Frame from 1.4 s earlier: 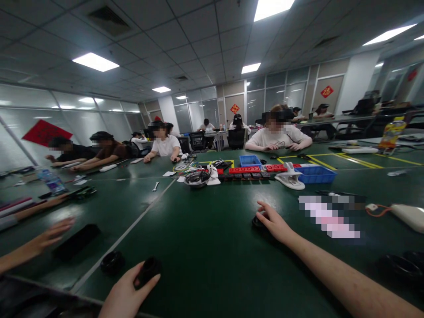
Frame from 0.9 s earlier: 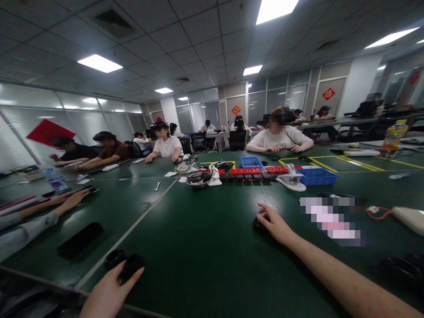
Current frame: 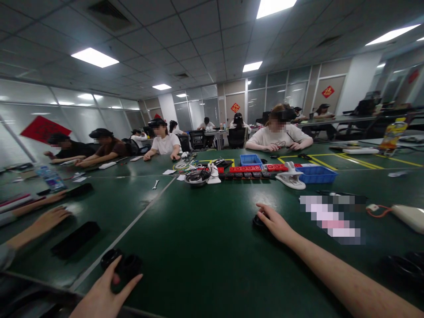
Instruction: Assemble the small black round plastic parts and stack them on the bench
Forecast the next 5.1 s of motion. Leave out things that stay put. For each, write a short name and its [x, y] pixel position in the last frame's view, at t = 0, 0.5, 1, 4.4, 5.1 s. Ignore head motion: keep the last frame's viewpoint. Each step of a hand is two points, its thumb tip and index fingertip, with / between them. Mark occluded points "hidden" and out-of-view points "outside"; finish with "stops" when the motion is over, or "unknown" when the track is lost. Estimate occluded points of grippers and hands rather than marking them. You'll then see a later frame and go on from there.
left hand: [133, 276]/[126, 261] [137, 272]/[123, 255] [237, 251]/[231, 232] unknown
right hand: [259, 212]/[255, 205] [259, 212]/[255, 205] [267, 205]/[263, 200] [260, 211]/[256, 209] [260, 212]/[256, 211]

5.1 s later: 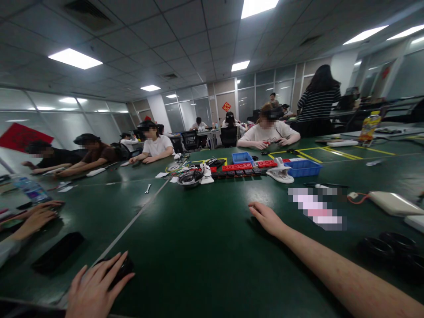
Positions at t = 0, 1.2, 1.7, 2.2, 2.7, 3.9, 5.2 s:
black round plastic part: [376, 250] [376, 250] [376, 250] [369, 250] [353, 253] [346, 247] [346, 247]
black round plastic part: [411, 267] [411, 267] [411, 267] [411, 267] [411, 267] [411, 267] [385, 251]
black round plastic part: [397, 244] [397, 244] [397, 244] [393, 241] [392, 236] stops
left hand: [127, 277]/[127, 255] [249, 245]/[242, 220] unknown

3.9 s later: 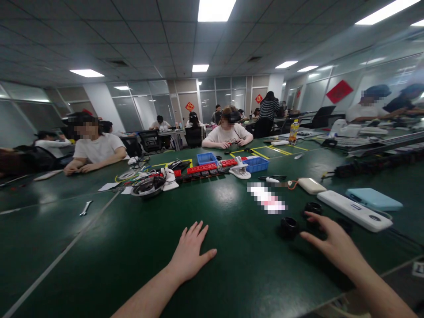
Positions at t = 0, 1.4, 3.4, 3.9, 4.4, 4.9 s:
black round plastic part: [289, 228] [289, 228] [289, 228] [292, 221] [267, 230] [193, 241]
black round plastic part: [318, 226] [310, 223] [330, 232] [330, 232] [330, 232] hidden
right hand: [305, 229]/[307, 214] [312, 226]/[315, 224] [290, 235]/[298, 224] [284, 221]/[291, 224] [264, 237]/[266, 231] [191, 259]/[192, 244]

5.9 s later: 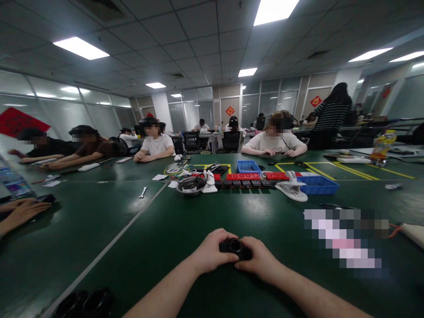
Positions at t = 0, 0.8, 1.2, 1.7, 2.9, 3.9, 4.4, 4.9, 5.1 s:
black round plastic part: [235, 247] [240, 240] [242, 240] [242, 239] [243, 241] [250, 249] [250, 249] [250, 248] [247, 245]
left hand: [237, 259]/[239, 240] [246, 248]/[238, 236] [243, 253]/[245, 236] [244, 249]/[247, 232] [249, 249]/[243, 235] [254, 265]/[253, 245] [255, 264]/[255, 245] [257, 264]/[250, 245] [252, 256]/[247, 241]
right hand: [238, 266]/[237, 252] [240, 254]/[246, 233] [252, 257]/[239, 232] [248, 254]/[239, 243] [243, 253]/[251, 245] [260, 268]/[246, 253] [259, 268]/[249, 257] [253, 270]/[251, 250] [246, 261]/[252, 247]

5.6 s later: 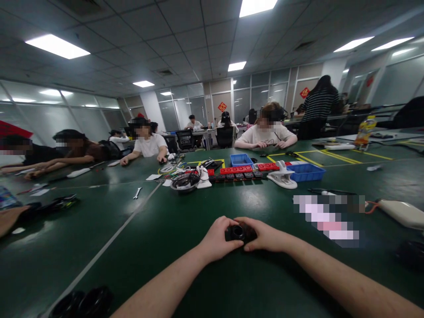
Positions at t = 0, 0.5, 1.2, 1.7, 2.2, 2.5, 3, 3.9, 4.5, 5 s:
left hand: [242, 244]/[239, 228] [243, 250]/[243, 232] [242, 250]/[242, 231] [244, 253]/[242, 233] [243, 240]/[237, 228] [243, 250]/[240, 232] [244, 253]/[243, 233] [245, 250]/[242, 234] [244, 238]/[235, 229] [244, 247]/[240, 231]
right hand: [247, 253]/[233, 223] [248, 255]/[236, 240] [247, 255]/[237, 239] [246, 261]/[239, 237] [240, 240]/[242, 231] [250, 256]/[235, 231] [251, 259]/[239, 241] [248, 259]/[239, 240] [237, 240]/[243, 234] [249, 254]/[233, 218]

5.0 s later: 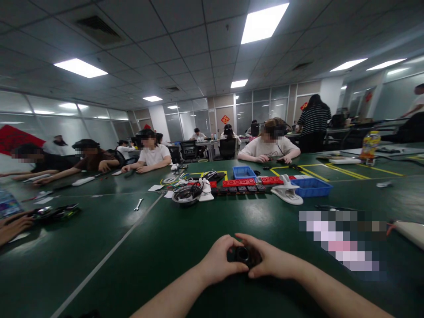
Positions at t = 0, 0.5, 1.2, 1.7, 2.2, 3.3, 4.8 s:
black round plastic part: [241, 254] [243, 257] [243, 258] [244, 256] [239, 252] [246, 262] [243, 263]
left hand: [248, 271]/[244, 252] [247, 274]/[245, 254] [248, 274]/[245, 254] [250, 271]/[244, 253] [245, 261]/[237, 248] [252, 281]/[248, 259] [252, 282]/[248, 257]
right hand: [254, 280]/[236, 236] [254, 278]/[242, 264] [255, 279]/[245, 264] [252, 281]/[249, 259] [242, 266]/[246, 257] [257, 287]/[245, 268] unknown

